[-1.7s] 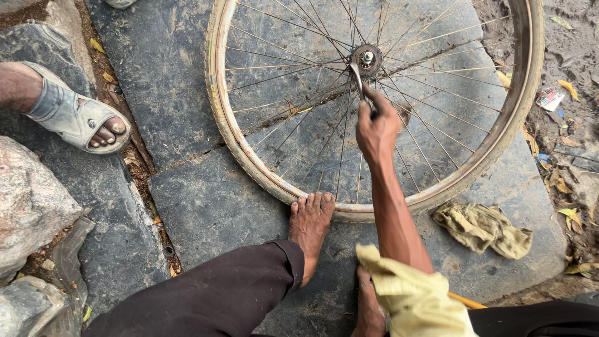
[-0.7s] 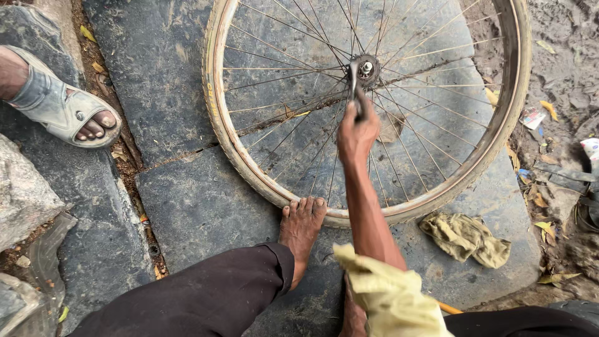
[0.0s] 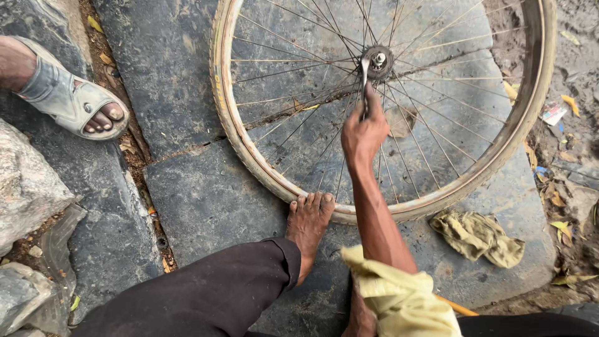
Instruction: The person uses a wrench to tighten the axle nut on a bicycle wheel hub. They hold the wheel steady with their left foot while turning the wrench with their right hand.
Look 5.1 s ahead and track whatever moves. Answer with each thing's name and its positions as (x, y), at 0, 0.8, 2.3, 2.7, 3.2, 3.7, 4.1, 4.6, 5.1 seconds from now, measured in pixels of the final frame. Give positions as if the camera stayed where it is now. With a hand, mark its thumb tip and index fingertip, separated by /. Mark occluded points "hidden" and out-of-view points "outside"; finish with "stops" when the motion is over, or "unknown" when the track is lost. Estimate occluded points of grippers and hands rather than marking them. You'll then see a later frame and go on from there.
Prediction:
metal wrench: (364, 81) (370, 90) (403, 162) (321, 149) (383, 103) (388, 82) (386, 77) (388, 75) (383, 81)
spoked bicycle wheel: (377, 63) (377, 63) (376, 65) (378, 67) (394, 63) stops
left hand: (311, 218)/(327, 192) (316, 215)/(327, 191) (323, 215)/(311, 194) (300, 228)/(309, 197) (317, 206)/(305, 192) (315, 208)/(303, 188) (308, 208)/(316, 185) (310, 209)/(314, 191) (303, 208)/(310, 187)
right hand: (362, 98)/(369, 78) (377, 108)/(374, 89) (394, 180)/(393, 185) (327, 164)/(327, 163) (386, 130)/(391, 111) (393, 103)/(390, 81) (387, 109)/(389, 87) (386, 102)/(390, 78) (384, 106)/(388, 82)

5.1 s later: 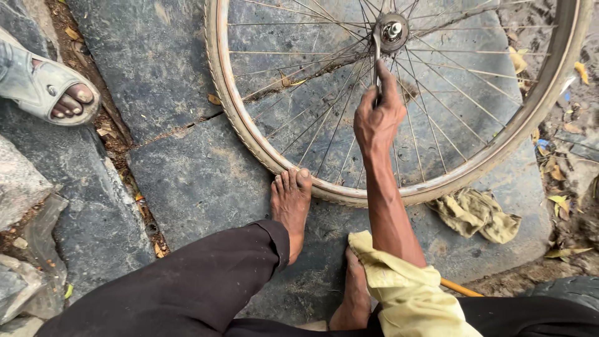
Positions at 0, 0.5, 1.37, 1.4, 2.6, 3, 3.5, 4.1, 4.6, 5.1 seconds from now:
metal wrench: (377, 56) (382, 59) (376, 43) (374, 49) (403, 89) (380, 66) (384, 68) (376, 67) (372, 58) (374, 67)
right hand: (378, 85)/(382, 57) (381, 79)/(390, 52) (377, 80)/(379, 51) (376, 81)/(378, 52) (409, 118)/(409, 98) (391, 90)/(388, 67) (387, 85)/(385, 61) (380, 84)/(379, 61) (371, 82)/(370, 63) (379, 91)/(379, 68)

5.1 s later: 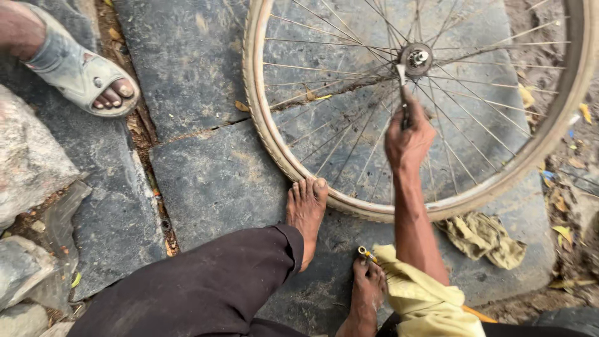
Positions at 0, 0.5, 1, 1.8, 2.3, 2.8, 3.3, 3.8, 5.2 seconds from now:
metal wrench: (402, 86) (397, 90) (395, 72) (395, 85) (399, 86) (396, 79) (394, 66) (389, 85) (396, 79)
right hand: (405, 108)/(407, 87) (399, 113)/(400, 95) (394, 100)/(400, 77) (397, 104)/(400, 84) (398, 110)/(401, 91) (398, 102)/(400, 80) (393, 95)/(398, 73) (384, 113)/(391, 93) (398, 106)/(402, 89)

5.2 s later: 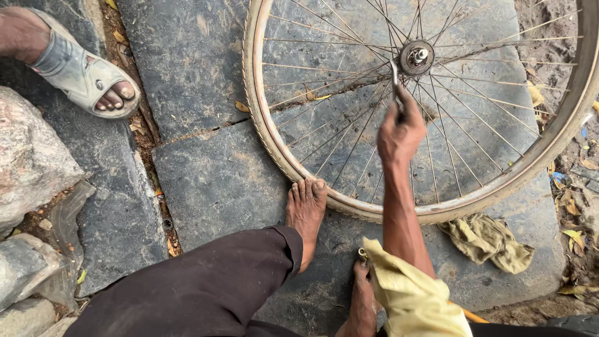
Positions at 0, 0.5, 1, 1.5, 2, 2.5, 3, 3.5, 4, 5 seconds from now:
metal wrench: (395, 81) (431, 97) (439, 80) (427, 93) (430, 84) (436, 76) (427, 99) (436, 80) (415, 110) (426, 91)
right hand: (397, 108)/(401, 90) (430, 121)/(435, 100) (435, 111)/(438, 91) (431, 111)/(435, 90) (430, 110)/(435, 88) (435, 107)/(439, 86) (427, 119)/(432, 102) (435, 103)/(440, 83) (411, 132)/(417, 114) (425, 116)/(431, 98)

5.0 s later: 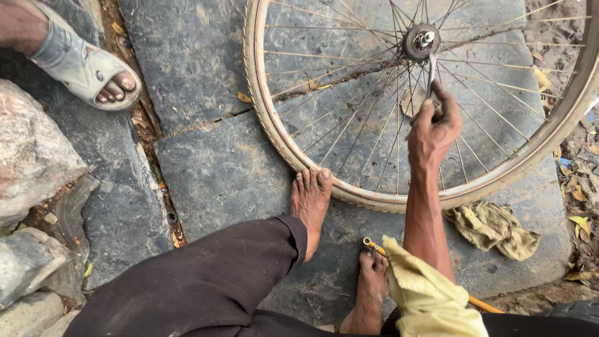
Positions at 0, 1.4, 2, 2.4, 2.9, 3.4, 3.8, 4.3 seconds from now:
metal wrench: (431, 75) (443, 61) (447, 65) (446, 51) (457, 47) (445, 44) (442, 43) (447, 46)
right hand: (430, 101)/(436, 82) (455, 77)/(450, 57) (455, 78)/(451, 58) (451, 68)/(449, 46) (469, 65)/(463, 44) (458, 61)/(451, 40) (457, 60)/(450, 41) (462, 58)/(451, 41)

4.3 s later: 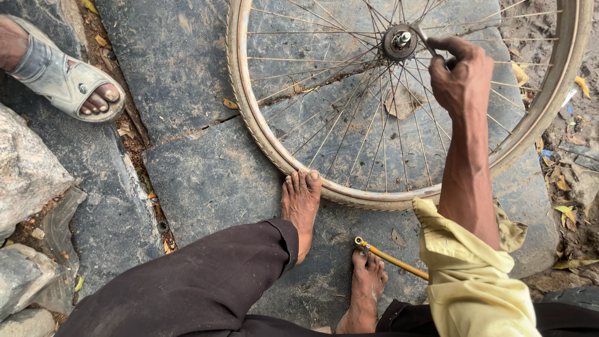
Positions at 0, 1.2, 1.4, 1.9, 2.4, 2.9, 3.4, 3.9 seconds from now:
metal wrench: (427, 44) (418, 69) (420, 52) (394, 64) (393, 62) (389, 52) (381, 92) (381, 87)
right hand: (442, 55)/(431, 39) (423, 85)/(421, 68) (428, 81)/(429, 63) (400, 91)/(399, 73) (394, 78)/(394, 63) (393, 85)/(392, 67) (391, 98)/(387, 81) (377, 89)/(373, 70)

